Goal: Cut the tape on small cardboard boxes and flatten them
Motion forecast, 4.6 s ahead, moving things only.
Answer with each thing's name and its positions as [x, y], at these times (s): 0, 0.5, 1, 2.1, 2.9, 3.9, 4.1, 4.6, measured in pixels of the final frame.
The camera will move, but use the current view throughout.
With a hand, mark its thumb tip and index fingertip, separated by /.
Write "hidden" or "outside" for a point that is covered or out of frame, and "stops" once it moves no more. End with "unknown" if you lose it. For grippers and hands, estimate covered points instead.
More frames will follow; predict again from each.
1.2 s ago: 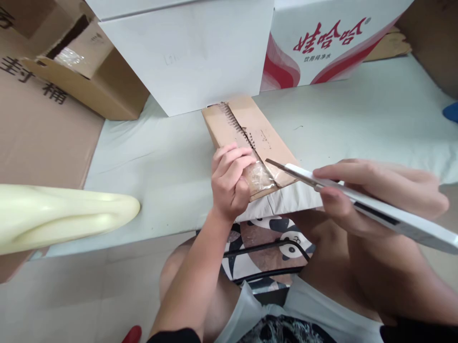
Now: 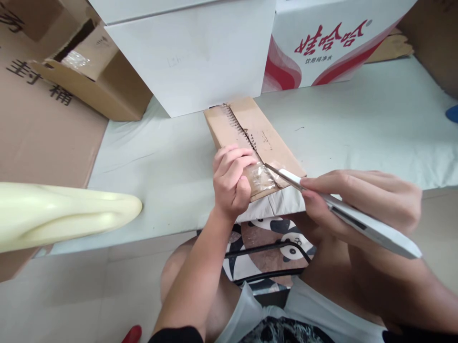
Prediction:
white utility knife: [345, 212] [354, 218] [361, 222] [340, 217] [343, 220] [375, 237] [371, 232] [382, 238]
right hand: [302, 190]/[303, 199] [307, 190]/[308, 202] [310, 191]/[312, 207] [299, 191]/[305, 207] [303, 195]/[309, 210] [320, 200]/[328, 218] [316, 198]/[326, 218] [326, 199]/[331, 216]

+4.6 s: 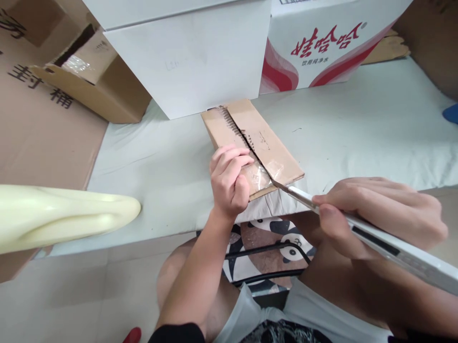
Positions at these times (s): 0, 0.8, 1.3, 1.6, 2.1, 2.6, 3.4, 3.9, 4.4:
small brown cardboard box: [252, 149] [252, 140] [249, 141] [246, 143] [246, 143] [247, 142] [246, 140] [247, 141] [240, 136]
white utility knife: [372, 238] [336, 148] [291, 153] [288, 149] [286, 151] [286, 151] [292, 147] [300, 143] [300, 143]
left hand: [241, 175]/[253, 165] [253, 180]/[235, 151] [251, 181]/[241, 158] [234, 186]/[225, 158] [223, 183]/[219, 159] [221, 180]/[217, 161] [219, 175]/[216, 156] [227, 176]/[218, 154] [214, 161]/[205, 136]
right hand: [319, 200]/[323, 217] [326, 144]/[328, 139] [289, 156]/[284, 147] [286, 158]/[279, 150] [285, 157]/[278, 150] [285, 157]/[278, 150] [280, 183]/[272, 158] [261, 178]/[254, 159] [273, 174]/[260, 151]

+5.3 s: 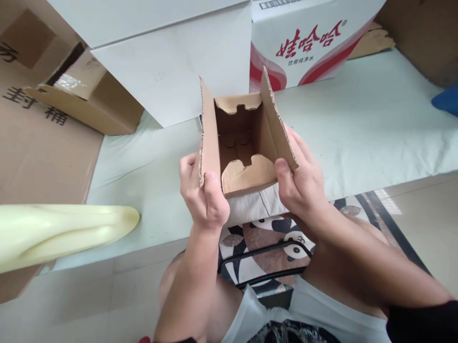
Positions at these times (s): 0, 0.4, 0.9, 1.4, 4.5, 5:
small brown cardboard box: [243, 141] [250, 145] [248, 175] [245, 182] [227, 169] [223, 167]
left hand: [207, 174]/[216, 154] [209, 171]/[221, 159] [163, 158]/[179, 177] [178, 152]/[196, 153] unknown
right hand: [280, 163]/[277, 123] [273, 182]/[279, 129] [338, 141]/[333, 134] [357, 158]/[301, 156] [266, 170]/[271, 141] [292, 145]/[293, 138]

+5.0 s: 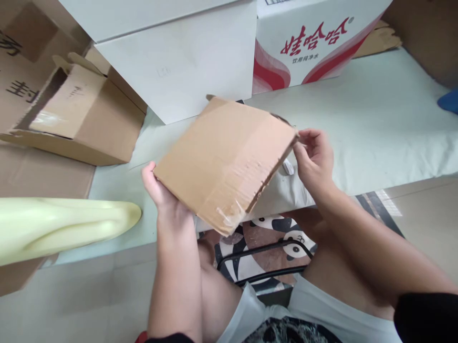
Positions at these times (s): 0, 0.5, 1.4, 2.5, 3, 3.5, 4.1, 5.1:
small brown cardboard box: [225, 164] [237, 163] [218, 172] hidden [404, 21] stops
small brown cardboard box: [77, 114] [77, 114] [77, 114] [77, 114] [77, 114] [77, 114] outside [216, 197]
left hand: [153, 160]/[173, 157] [168, 163]/[189, 159] [128, 174]/[157, 163] [155, 160]/[177, 154] [150, 161]/[174, 155] [86, 187]/[114, 182] outside/[9, 224] [179, 157]/[164, 134]
right hand: [295, 144]/[296, 136] [241, 200]/[236, 191] [282, 154]/[278, 152] unknown

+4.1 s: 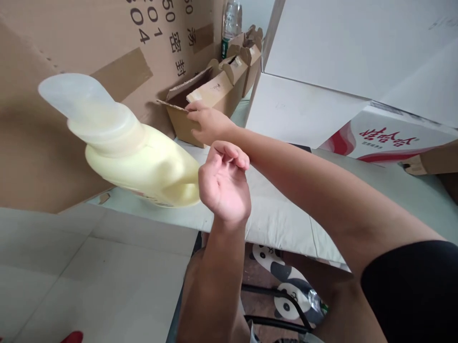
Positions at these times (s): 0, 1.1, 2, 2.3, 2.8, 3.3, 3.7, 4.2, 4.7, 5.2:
white utility knife: [337, 200] [337, 200] [337, 200] [337, 200] [337, 200] [337, 200] [337, 200] [337, 205] outside [442, 259]
small brown cardboard box: [202, 105] [288, 222] [311, 192] [312, 199] [285, 185] [322, 185] [321, 188] [315, 187] [319, 187] [319, 185]
left hand: [220, 150]/[237, 162] [311, 170]/[309, 150] [306, 164]/[289, 151] [312, 178]/[311, 171] [274, 159]/[277, 150] [299, 184]/[288, 197] [333, 200]/[335, 187] [323, 197]/[328, 189] [329, 199]/[331, 191] [335, 201]/[334, 193]

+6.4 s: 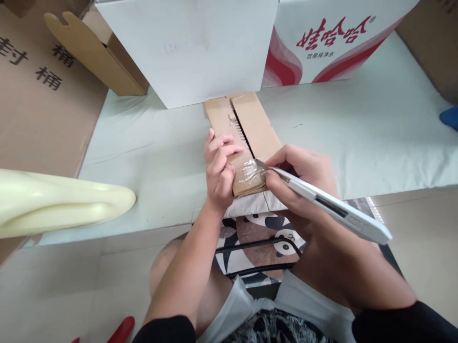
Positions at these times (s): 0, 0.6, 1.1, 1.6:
white utility knife: [326, 202] [333, 203] [348, 205] [366, 195]
right hand: [268, 175]/[269, 176] [270, 177]/[271, 180] [274, 178]/[275, 184] [283, 181]/[287, 186]

